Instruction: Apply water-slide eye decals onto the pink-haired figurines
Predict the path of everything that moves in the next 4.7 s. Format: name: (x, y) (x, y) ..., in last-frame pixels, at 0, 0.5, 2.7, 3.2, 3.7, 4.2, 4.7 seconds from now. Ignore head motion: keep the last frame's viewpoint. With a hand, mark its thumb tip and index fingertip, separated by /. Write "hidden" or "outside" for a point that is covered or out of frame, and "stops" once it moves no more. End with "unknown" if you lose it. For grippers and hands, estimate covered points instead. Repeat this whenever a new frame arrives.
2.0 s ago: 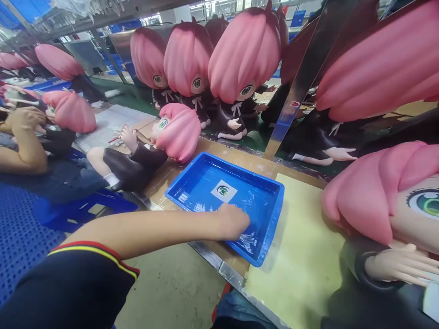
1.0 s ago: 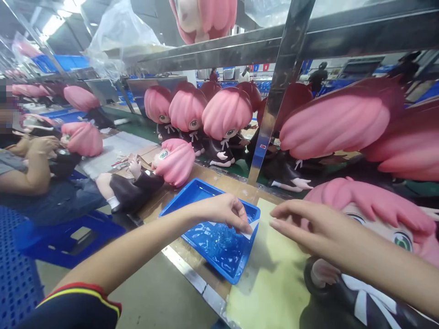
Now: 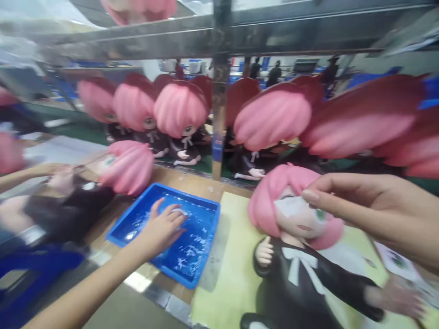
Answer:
small white decal backing paper: (295, 212) (356, 236) hidden outside (367, 260) hidden hidden
left hand: (183, 225)/(188, 222) (261, 202)/(266, 203) (317, 211)/(330, 213) unknown
right hand: (303, 198)/(309, 215) (377, 228)/(369, 247) unknown

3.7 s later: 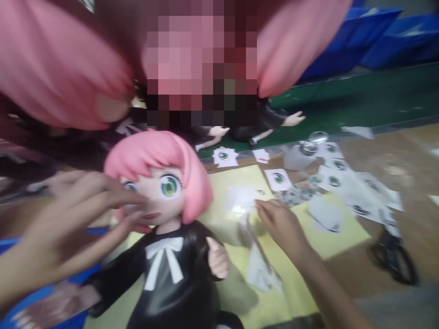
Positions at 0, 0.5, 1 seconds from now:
right hand: (261, 204)/(260, 204) (227, 207)/(222, 201) (208, 209)/(190, 205)

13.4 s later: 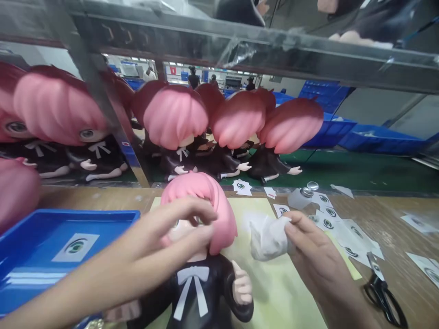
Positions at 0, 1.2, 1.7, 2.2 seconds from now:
white wiping cloth: (269, 238) (350, 263) (269, 248) (232, 240)
left hand: (208, 227)/(210, 223) (333, 260)/(321, 269) (261, 250)/(249, 255) (200, 228)/(183, 205)
right hand: (287, 221)/(279, 225) (373, 264)/(299, 229) unknown

